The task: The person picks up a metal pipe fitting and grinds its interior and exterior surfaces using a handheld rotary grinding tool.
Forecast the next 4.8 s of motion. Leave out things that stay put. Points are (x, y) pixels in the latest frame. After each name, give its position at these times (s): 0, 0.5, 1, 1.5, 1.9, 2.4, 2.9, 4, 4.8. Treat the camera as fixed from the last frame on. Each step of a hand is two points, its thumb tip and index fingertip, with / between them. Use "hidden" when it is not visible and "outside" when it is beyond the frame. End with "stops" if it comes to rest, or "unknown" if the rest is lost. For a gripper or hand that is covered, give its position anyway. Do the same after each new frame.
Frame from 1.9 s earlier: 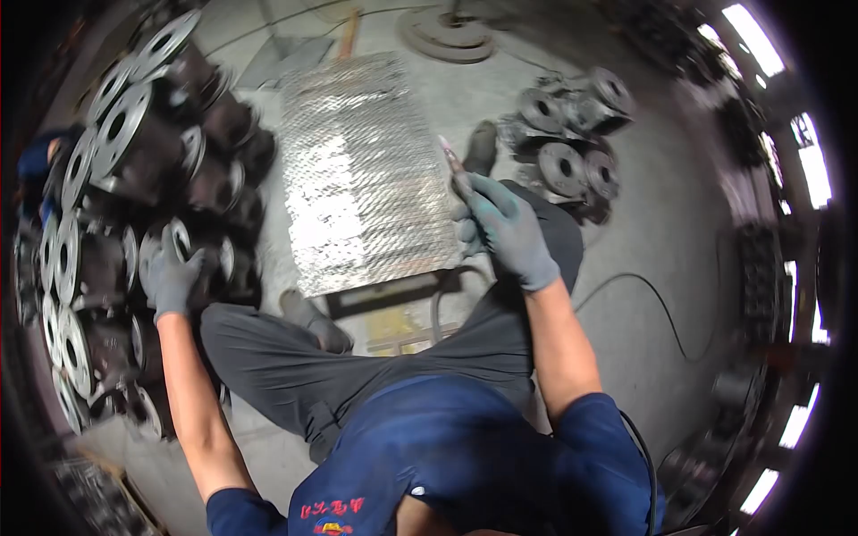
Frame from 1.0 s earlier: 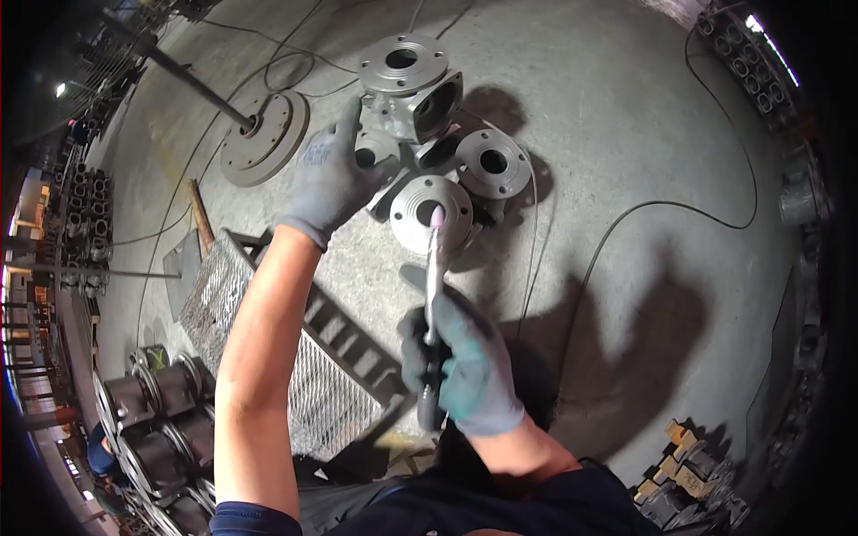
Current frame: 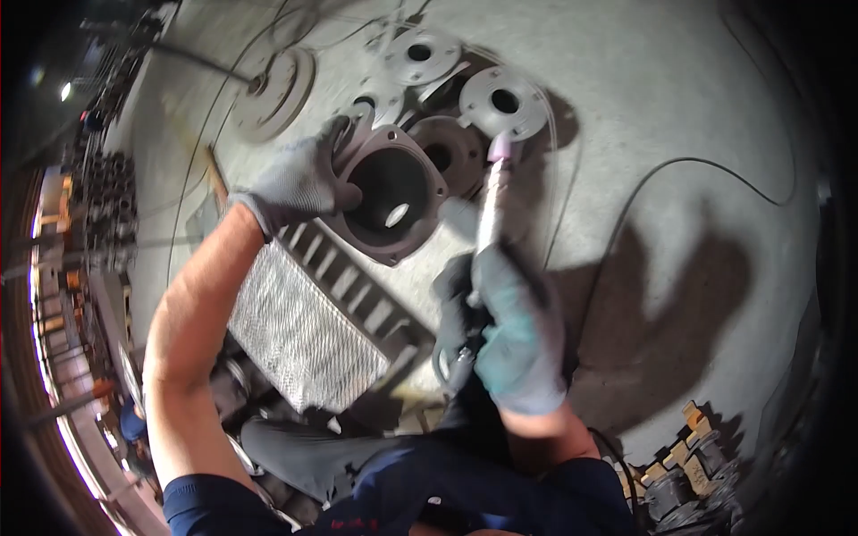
grey flanged metal pipe fitting: (382, 188) (313, 376) (307, 384) (317, 356) (339, 337) (320, 372) (303, 353) (304, 362) (302, 365)
handheld rotary grinder with pink tip: (491, 228) (272, 346) (298, 401) (307, 342) (348, 300) (304, 332) (305, 330) (270, 356) (275, 356)
left hand: (348, 191)/(343, 116) (285, 398)/(252, 371) (289, 436)/(316, 407) (265, 406)/(276, 393) (296, 379)/(301, 364) (255, 396)/(272, 380) (269, 397)/(276, 381) (281, 405)/(281, 392) (280, 408)/(279, 394)
right hand: (496, 245)/(451, 221) (272, 368)/(267, 341) (302, 419)/(295, 389) (301, 355)/(301, 339) (346, 314)/(349, 310) (297, 345)/(310, 341) (304, 344)/(320, 352) (268, 356)/(270, 350) (274, 363)/(276, 355)

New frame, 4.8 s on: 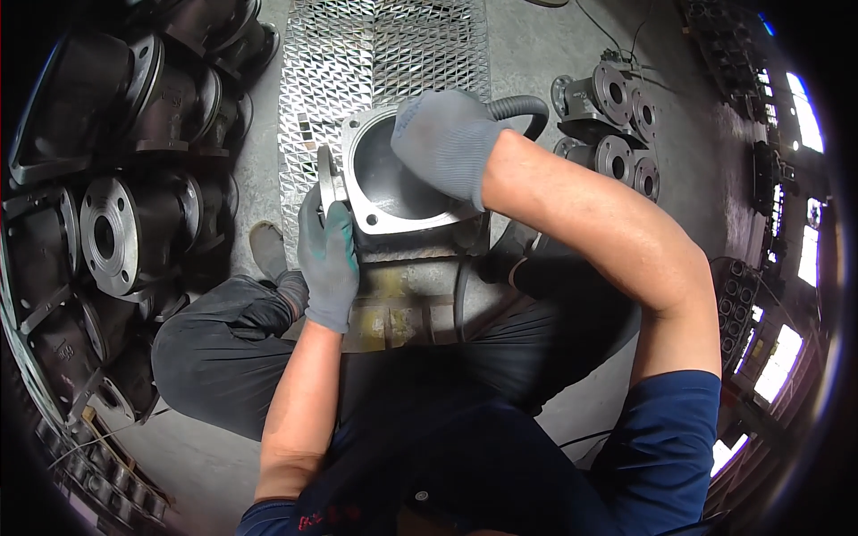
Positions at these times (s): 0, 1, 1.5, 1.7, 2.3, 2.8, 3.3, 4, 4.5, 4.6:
grey flanged metal pipe fitting: (405, 177) (392, 173) (369, 170) (369, 171) (367, 176) (371, 176) (380, 171) (398, 165) (408, 171) (403, 186)
handheld rotary grinder with pink tip: (436, 142) (434, 139) (427, 121) (419, 121) (418, 124) (412, 134) (411, 133) (444, 137) (567, 177) (571, 174)
left hand: (341, 210)/(326, 184) (337, 218)/(327, 197) (305, 197)/(319, 196) (334, 210)/(319, 198) (339, 229)/(310, 198) (340, 225)/(319, 199) (337, 214)/(324, 191) (348, 201)/(333, 181) (358, 219)/(324, 169) (346, 230)/(310, 167)
right hand: (427, 147)/(428, 142) (424, 138)/(435, 139) (414, 145)/(419, 144) (409, 147)/(412, 146) (412, 143)/(419, 145) (403, 155)/(407, 152) (404, 133)/(411, 133) (480, 150)/(479, 134) (568, 207)/(551, 187) (575, 197)/(552, 179)

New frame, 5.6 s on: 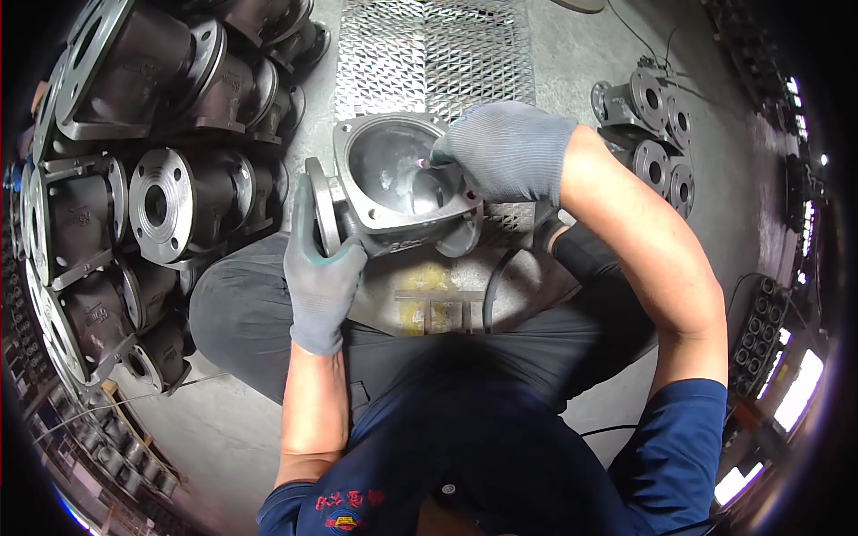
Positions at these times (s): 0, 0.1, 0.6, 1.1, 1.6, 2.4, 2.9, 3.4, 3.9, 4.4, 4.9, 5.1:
grey flanged metal pipe fitting: (395, 188) (396, 188) (397, 194) (399, 193) (406, 200) (415, 205) (421, 200) stops
handheld rotary grinder with pink tip: (459, 158) (448, 154) (435, 162) (441, 166) (431, 175) (439, 171) (450, 170) (473, 159) (475, 168) stops
left hand: (353, 248)/(316, 182) (352, 248)/(309, 181) (361, 260)/(312, 191) (376, 257)/(325, 196) (389, 257)/(332, 193) (392, 254)/(340, 192) (394, 258)/(340, 196) (400, 260)/(345, 199) (410, 267)/(352, 193) (421, 271)/(354, 204) (412, 273)/(350, 198) (412, 270)/(349, 198)
right hand: (469, 172)/(443, 161) (461, 168)/(449, 158) (447, 175)/(441, 171) (428, 191)/(435, 177) (417, 207)/(423, 195) (428, 197)/(437, 188) (441, 187)/(446, 182) (470, 177)/(476, 171) (470, 186)/(476, 180) (483, 186)/(483, 178) (486, 170)/(488, 167) (482, 176)/(483, 173)

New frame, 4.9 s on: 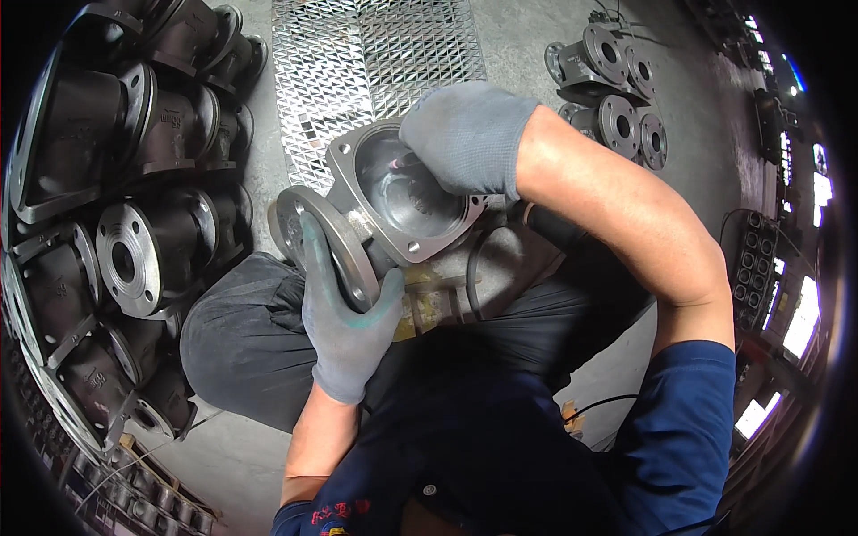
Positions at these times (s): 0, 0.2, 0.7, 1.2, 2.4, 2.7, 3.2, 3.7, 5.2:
handheld rotary grinder with pink tip: (437, 155) (433, 157) (417, 167) (400, 166) (413, 164) (400, 157) (399, 162) (409, 168) (404, 173)
left hand: (386, 281)/(307, 218) (386, 278)/(306, 218) (397, 275)/(309, 218) (403, 283)/(310, 225) (362, 279)/(293, 216) (354, 281)/(285, 222) (347, 285)/(285, 224) stops
right hand: (443, 160)/(446, 156) (441, 167)/(442, 163) (411, 200)/(414, 189) (400, 208)/(399, 191) (398, 182)/(407, 165) (398, 175)/(395, 170) (402, 180)/(399, 174) (399, 175)/(406, 166) (405, 201)/(400, 190)

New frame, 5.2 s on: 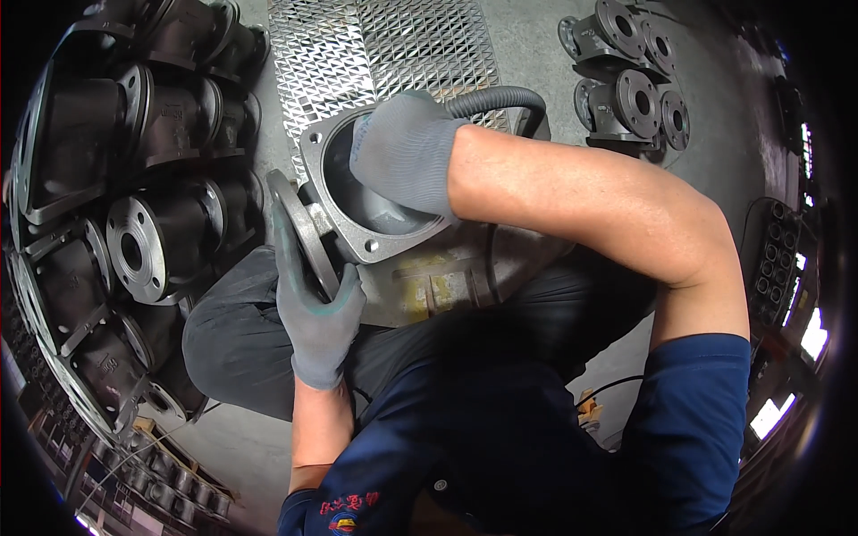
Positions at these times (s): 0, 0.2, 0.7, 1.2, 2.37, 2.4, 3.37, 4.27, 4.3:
grey flanged metal pipe fitting: (370, 192) (372, 192) (369, 194) (371, 196) (376, 198) (376, 198) (379, 186) (377, 174) (379, 174)
handheld rotary grinder with pink tip: (399, 150) (402, 152) (396, 155) (396, 161) (399, 168) (398, 168) (436, 128) (408, 119) (404, 116)
left hand: (345, 272)/(279, 206) (346, 270)/(280, 205) (347, 272)/(278, 207) (351, 270)/(281, 206) (359, 270)/(287, 206) (358, 270)/(287, 206) (364, 259)/(287, 197) (374, 251)/(286, 193) (378, 253)/(289, 194)
right hand: (401, 179)/(397, 168) (401, 178)/(400, 166) (402, 189)/(402, 177) (397, 188)/(397, 175) (395, 208)/(398, 194) (396, 207)/(399, 192) (450, 124)/(458, 119) (437, 112)/(422, 108) (436, 110)/(419, 105)

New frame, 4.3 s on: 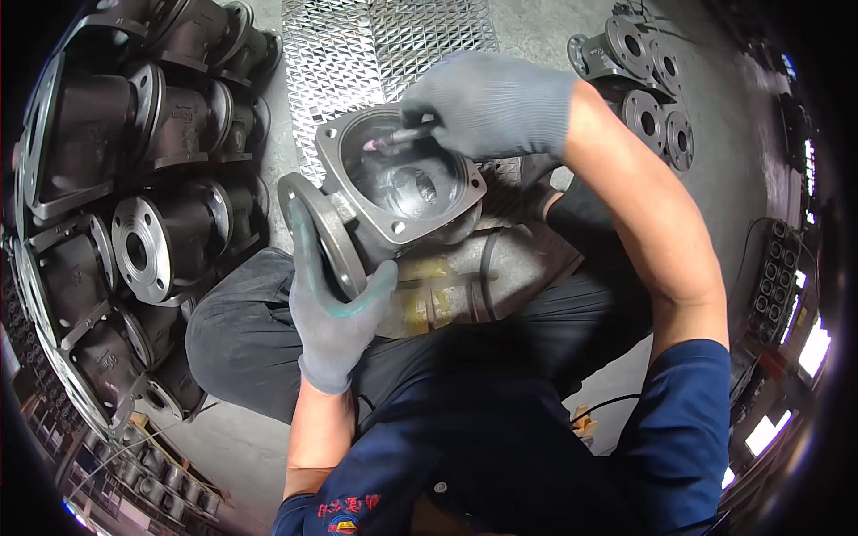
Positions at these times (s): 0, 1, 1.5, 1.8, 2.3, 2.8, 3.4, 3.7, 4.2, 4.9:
grey flanged metal pipe fitting: (389, 190) (379, 204) (372, 204) (370, 204) (371, 203) (370, 207) (361, 214) stops
handheld rotary grinder with pink tip: (416, 134) (467, 238) (427, 208) (416, 209) (425, 178) (472, 220) (433, 172) (432, 169) (442, 173) (441, 216)
left hand: (384, 268)/(299, 205) (375, 270)/(290, 190) (364, 269)/(286, 185) (361, 269)/(283, 187) (366, 270)/(286, 182) (380, 281)/(283, 217) (397, 284)/(286, 220) (401, 283)/(287, 222) unknown
right hand: (447, 130)/(431, 123) (484, 257)/(457, 212) (437, 219)/(409, 185) (437, 222)/(409, 192) (446, 197)/(419, 163) (487, 235)/(469, 188) (438, 190)/(430, 150) (436, 189)/(430, 145) (448, 195)/(440, 154) (459, 247)/(446, 197)

